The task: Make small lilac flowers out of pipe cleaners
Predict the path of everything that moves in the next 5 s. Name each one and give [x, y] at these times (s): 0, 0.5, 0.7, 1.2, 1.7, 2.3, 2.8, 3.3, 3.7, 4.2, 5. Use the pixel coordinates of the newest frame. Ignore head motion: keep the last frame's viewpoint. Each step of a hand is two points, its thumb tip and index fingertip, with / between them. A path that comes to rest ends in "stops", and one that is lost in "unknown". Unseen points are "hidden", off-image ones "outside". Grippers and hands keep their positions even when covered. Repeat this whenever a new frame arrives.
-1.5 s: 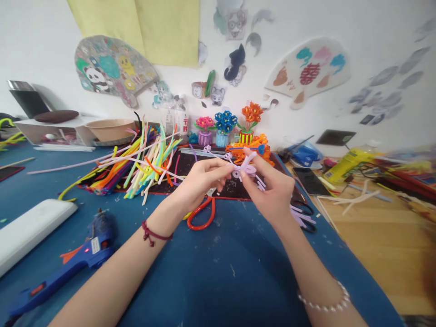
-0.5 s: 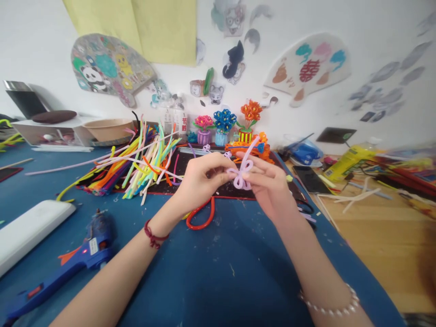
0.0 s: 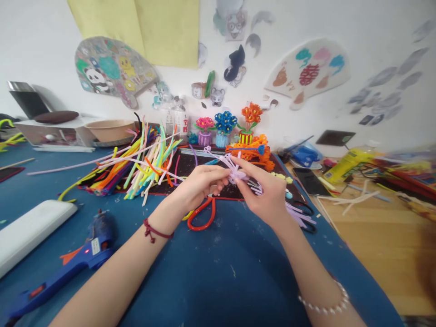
lilac looped pipe cleaner flower: [236, 173] [237, 179] [241, 174] [247, 170] [243, 174] [241, 178] [241, 169] [239, 173] [240, 175] [238, 175] [239, 169]
left hand: [235, 173]/[231, 179] [236, 183]/[232, 187] [240, 178]/[237, 181] [247, 174]/[240, 181] [244, 179]/[237, 193] [237, 169]/[235, 170] [237, 171]/[236, 168] [247, 186]/[235, 185] [240, 177]/[230, 181] [238, 178]/[229, 181] [240, 175]/[238, 174]
right hand: [240, 179]/[231, 160] [239, 183]/[229, 166] [240, 179]/[239, 159] [246, 173]/[247, 148] [242, 175]/[245, 150] [239, 179]/[240, 153] [242, 171]/[239, 172] [242, 171]/[241, 175] [242, 169]/[240, 174] [238, 174]/[237, 176] [236, 170]/[235, 172]

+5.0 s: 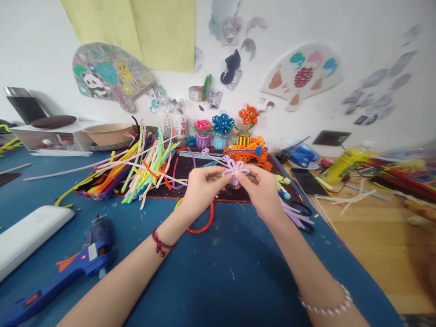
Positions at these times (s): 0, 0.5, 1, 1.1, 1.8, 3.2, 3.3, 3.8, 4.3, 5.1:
left hand: [237, 177]/[236, 176] [229, 189]/[237, 189] [241, 174]/[235, 176] [240, 172]/[234, 177] [233, 183]/[235, 187] [236, 177]/[233, 186] [240, 176]/[235, 187] [231, 166]/[229, 178] [234, 172]/[228, 176] [234, 175]/[228, 178]
right hand: [233, 172]/[232, 174] [232, 176]/[235, 185] [238, 171]/[238, 169] [237, 171]/[238, 169] [235, 177]/[238, 181] [239, 172]/[242, 180] [240, 170]/[242, 177] [234, 174]/[236, 181] [229, 180]/[232, 185] [231, 180]/[234, 191]

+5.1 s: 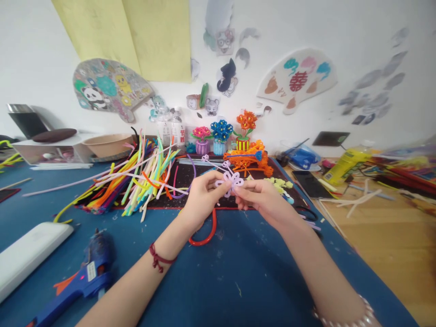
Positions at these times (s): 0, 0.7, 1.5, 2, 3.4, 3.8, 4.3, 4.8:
right hand: [232, 189]/[236, 199] [229, 188]/[231, 199] [228, 187]/[232, 197] [232, 182]/[234, 186] [233, 182]/[233, 186] [235, 181]/[237, 186] [232, 183]/[237, 185] [232, 186]/[235, 188]

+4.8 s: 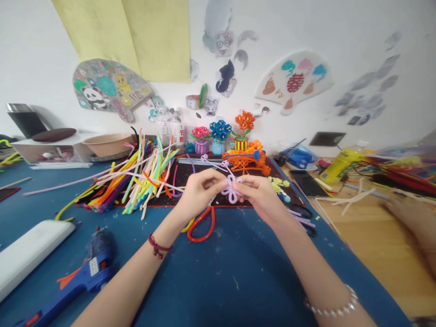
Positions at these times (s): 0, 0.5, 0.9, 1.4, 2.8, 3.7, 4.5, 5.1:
lilac looped pipe cleaner flower: [232, 188] [229, 177] [231, 179] [222, 171] [228, 185] [228, 182] [231, 177] [232, 178]
lilac pipe cleaner stem: hidden hidden hidden [242, 191] [253, 172] [246, 204] [246, 188] [219, 212]
left hand: [231, 184]/[229, 186] [225, 174]/[224, 181] [231, 186]/[230, 183] [223, 173]/[221, 176] [229, 183]/[229, 189] [227, 180]/[226, 178] [231, 181]/[232, 184] [233, 181]/[233, 192]
right hand: [230, 184]/[233, 187] [231, 184]/[229, 179] [235, 181]/[231, 184] [246, 171]/[231, 176] [232, 183]/[229, 184] [230, 186]/[231, 183] [236, 181]/[231, 180] [238, 182]/[233, 184]

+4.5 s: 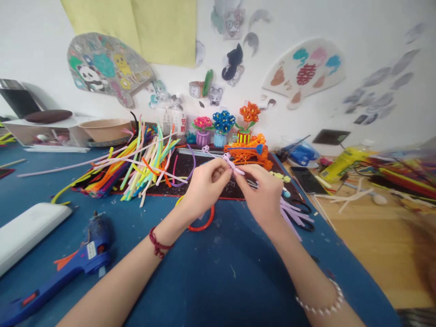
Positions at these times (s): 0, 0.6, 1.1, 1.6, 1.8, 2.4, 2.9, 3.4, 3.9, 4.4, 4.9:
lilac pipe cleaner stem: [248, 180] [220, 203] [218, 201] [236, 184] [240, 188] [219, 192] [219, 201] [225, 209] [225, 211] [223, 204] [217, 203]
left hand: [233, 172]/[234, 176] [235, 172]/[235, 184] [233, 172]/[234, 182] [230, 167]/[229, 170] [217, 160]/[219, 163] [233, 175]/[227, 175] [234, 176]/[233, 179] [229, 180]/[228, 187] [228, 183]/[228, 190] [227, 181]/[235, 176] [239, 173]/[238, 182]
right hand: [238, 172]/[233, 171] [241, 173]/[235, 175] [240, 172]/[235, 174] [237, 167]/[233, 174] [236, 168]/[232, 176] [239, 171]/[234, 175] [239, 172]/[233, 174] [237, 174]/[232, 177] [236, 175]/[232, 178] [245, 169]/[238, 170] [247, 173]/[235, 168]

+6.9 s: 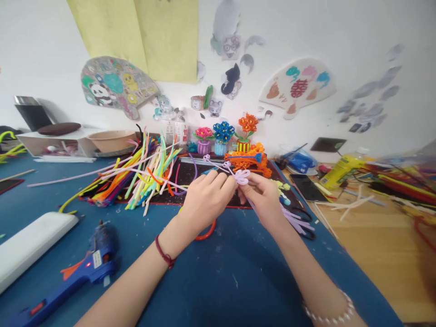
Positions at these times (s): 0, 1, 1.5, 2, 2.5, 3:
lilac looped pipe cleaner flower: [242, 177] [238, 188] [240, 189] [243, 188] [241, 192] [239, 192]
left hand: [236, 186]/[228, 190] [238, 186]/[230, 203] [246, 185]/[232, 199] [249, 198]/[243, 187] [249, 194]/[245, 192] [245, 193]/[241, 188]
right hand: [237, 182]/[236, 185] [234, 188]/[241, 200] [236, 188]/[240, 200] [238, 187]/[237, 194] [237, 188]/[244, 199] [235, 188]/[242, 200]

